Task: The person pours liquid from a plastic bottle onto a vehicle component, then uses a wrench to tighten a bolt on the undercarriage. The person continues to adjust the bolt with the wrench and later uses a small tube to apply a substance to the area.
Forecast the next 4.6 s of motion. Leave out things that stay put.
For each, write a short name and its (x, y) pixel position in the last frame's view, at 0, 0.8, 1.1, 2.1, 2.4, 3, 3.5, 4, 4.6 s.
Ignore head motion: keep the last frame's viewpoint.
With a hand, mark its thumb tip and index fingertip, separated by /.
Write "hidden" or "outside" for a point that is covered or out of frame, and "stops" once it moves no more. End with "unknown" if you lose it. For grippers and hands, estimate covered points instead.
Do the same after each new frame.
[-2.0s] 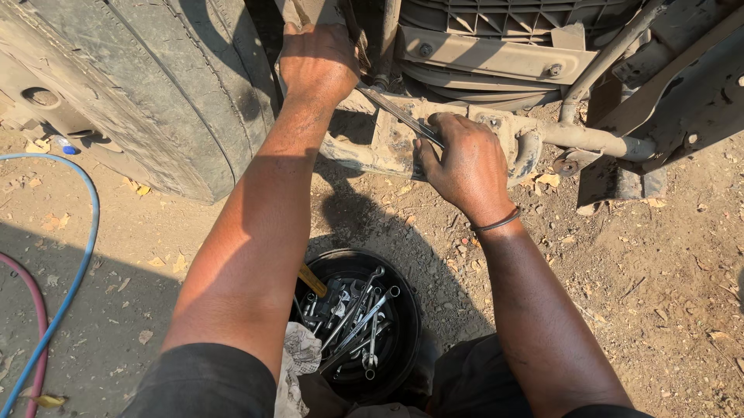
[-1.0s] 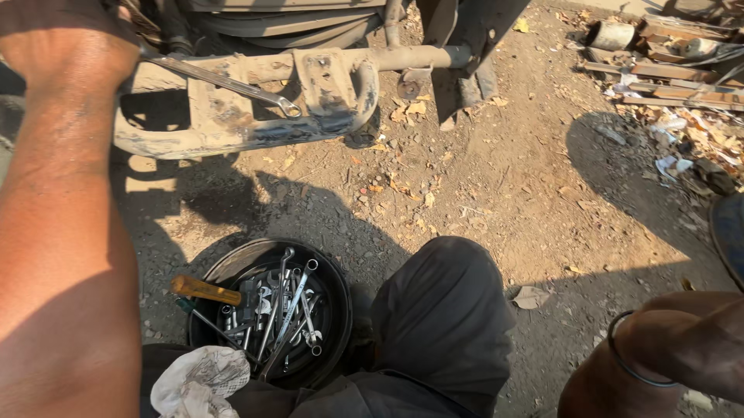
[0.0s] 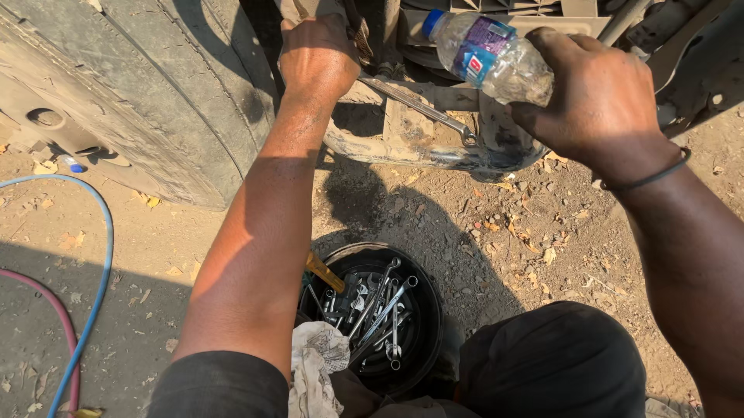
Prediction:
clear plastic bottle with blue cap: (494, 58) (449, 58) (452, 55) (457, 46) (454, 42) (446, 45) stops
left hand: (340, 42)/(336, 29) (344, 45)/(337, 15) (339, 45)/(332, 16) (357, 23)/(364, 10) (352, 16)/(344, 16) (345, 25)/(346, 20) (342, 27)/(347, 25) (355, 26)/(351, 27) (357, 21)/(354, 24)
right hand: (522, 111)/(544, 38) (469, 95)/(479, 46) (471, 89)/(484, 45) (504, 72)/(500, 38) (504, 62)/(499, 33) (493, 67)/(492, 51) (483, 79)/(491, 56) (481, 81)/(487, 48) (481, 80)/(489, 56)

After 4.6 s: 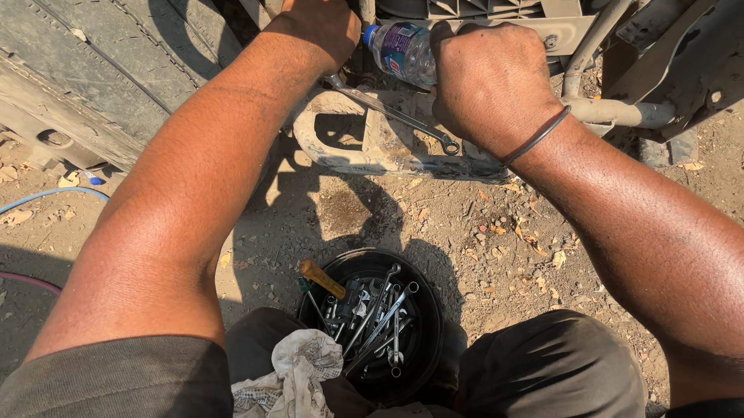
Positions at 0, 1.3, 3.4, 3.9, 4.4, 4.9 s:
long steel wrench: (393, 113) (393, 113) (393, 113) (393, 113) (385, 107) (388, 87)
clear plastic bottle with blue cap: (414, 55) (413, 66) (437, 232) (422, 255) stops
right hand: (452, 89)/(457, 64) (438, 91)/(450, 58) (439, 250)/(455, 228) (449, 248)/(464, 244) (418, 139)/(428, 122) (417, 101)/(420, 98)

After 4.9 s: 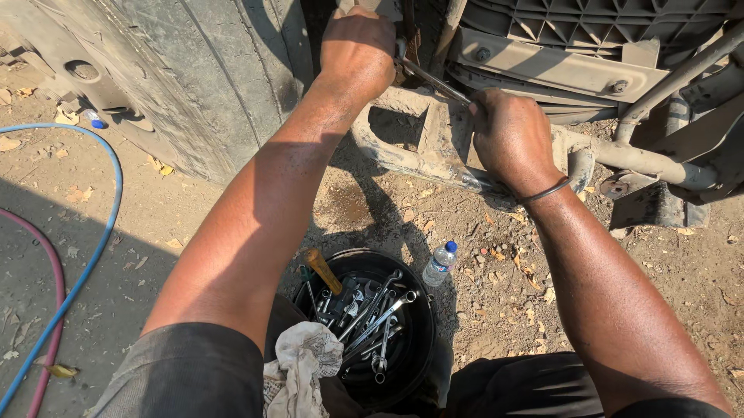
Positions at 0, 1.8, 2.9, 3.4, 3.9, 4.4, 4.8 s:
long steel wrench: (450, 91) (464, 34) (457, 15) (460, 84) (463, 67) (435, 19) (457, 90)
left hand: (377, 52)/(379, 43) (384, 43)/(383, 23) (383, 46)/(381, 27) (383, 39)/(379, 23) (385, 44)/(384, 28) (381, 51)/(381, 34) (384, 45)/(380, 33)
right hand: (474, 111)/(476, 108) (502, 32)/(503, 42) outside/(496, 2) (491, 108)/(499, 99) (498, 69)/(505, 68) outside/(484, 12) (487, 117)/(498, 107)

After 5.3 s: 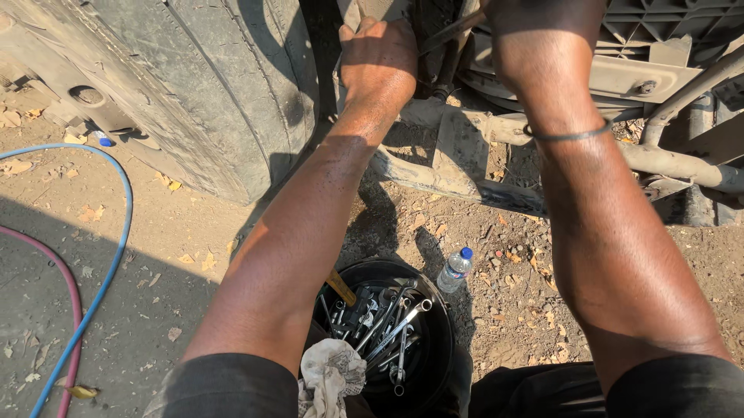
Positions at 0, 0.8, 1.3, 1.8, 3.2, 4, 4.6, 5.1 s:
long steel wrench: (478, 96) (479, 95) (473, 75) (467, 54) (467, 95) (416, 39) (445, 43) (474, 47)
left hand: (397, 56)/(394, 43) (399, 44)/(397, 33) (399, 53)/(397, 48) (389, 43)/(389, 41) (399, 52)/(353, 43) (398, 56)/(330, 28) (391, 60)/(319, 29) (384, 56)/(337, 31)

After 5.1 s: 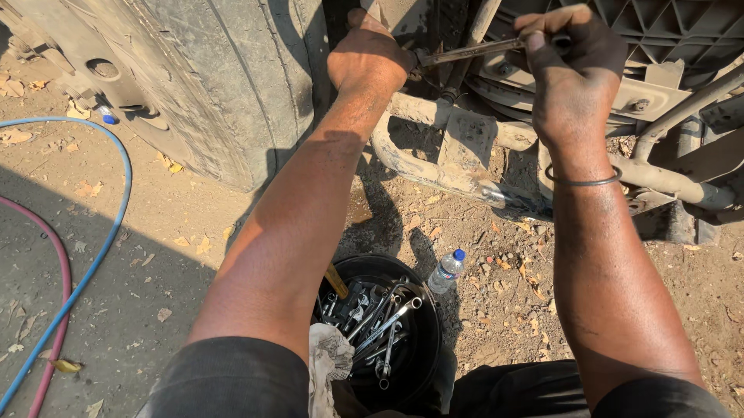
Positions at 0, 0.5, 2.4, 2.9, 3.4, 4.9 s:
long steel wrench: (491, 48) (482, 91) hidden hidden (484, 36) (482, 90)
left hand: (400, 52)/(357, 24) (415, 55)/(351, 20) (409, 49)/(347, 15) (409, 55)/(340, 14) (405, 51)/(346, 20) (420, 57)/(358, 29)
right hand: (526, 45)/(522, 44) (528, 117)/(521, 109) unknown

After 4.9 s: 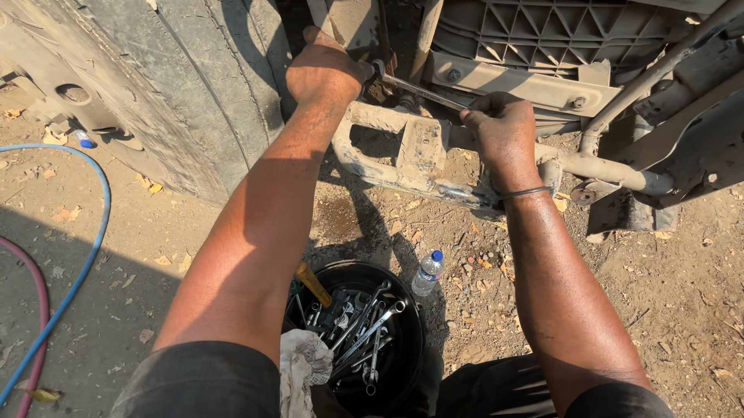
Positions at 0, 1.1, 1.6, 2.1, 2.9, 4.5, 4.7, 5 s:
long steel wrench: (432, 96) hidden hidden (419, 30) (431, 98) hidden hidden hidden
left hand: (373, 69)/(313, 46) (362, 74)/(310, 48) (365, 76)/(303, 47) (364, 75)/(311, 46) (371, 70)/(313, 47) (364, 74)/(304, 47) stops

